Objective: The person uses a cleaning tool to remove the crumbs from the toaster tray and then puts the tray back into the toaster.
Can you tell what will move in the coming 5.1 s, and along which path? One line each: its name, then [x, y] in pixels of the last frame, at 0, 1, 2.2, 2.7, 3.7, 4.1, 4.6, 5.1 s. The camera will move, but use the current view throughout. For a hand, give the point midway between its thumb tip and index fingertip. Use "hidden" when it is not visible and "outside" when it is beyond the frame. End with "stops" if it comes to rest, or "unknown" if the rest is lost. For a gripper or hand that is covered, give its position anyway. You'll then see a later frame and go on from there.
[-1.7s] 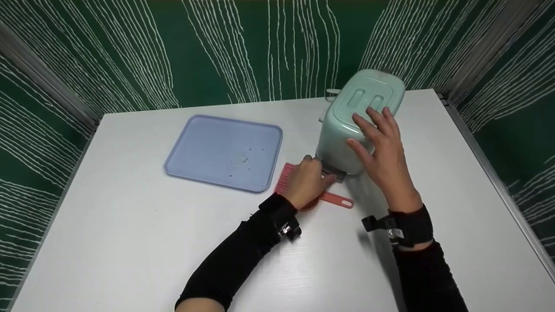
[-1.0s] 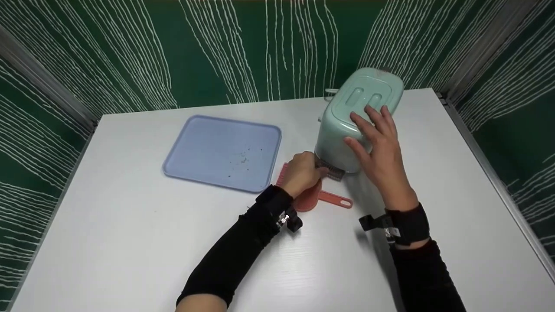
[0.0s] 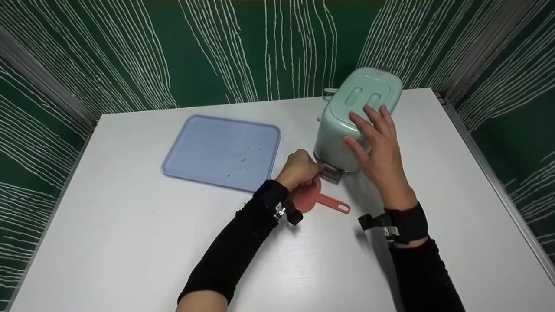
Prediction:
gray toaster crumb tray: [330, 172] [326, 177] [319, 188] [318, 187] [323, 182] [324, 181] stops
red cleaning brush: [306, 196] [297, 206] stops
left hand: [330, 170] [323, 181] [310, 202] [309, 200] [317, 192] [320, 187] [322, 182] [323, 178]

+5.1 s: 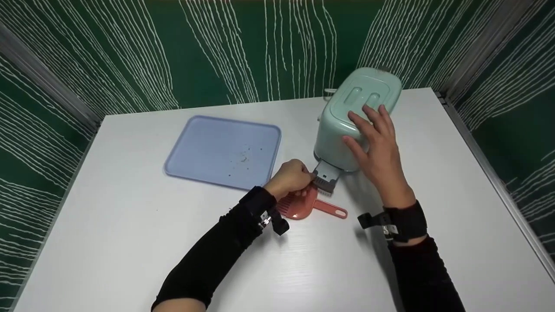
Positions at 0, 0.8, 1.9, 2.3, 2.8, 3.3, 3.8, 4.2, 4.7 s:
gray toaster crumb tray: [326, 177] [326, 177] [328, 174] [329, 171] [331, 170] stops
left hand: [323, 178] [324, 183] [324, 172] [326, 168] [330, 168] [329, 168] [331, 166] [332, 165] [332, 160]

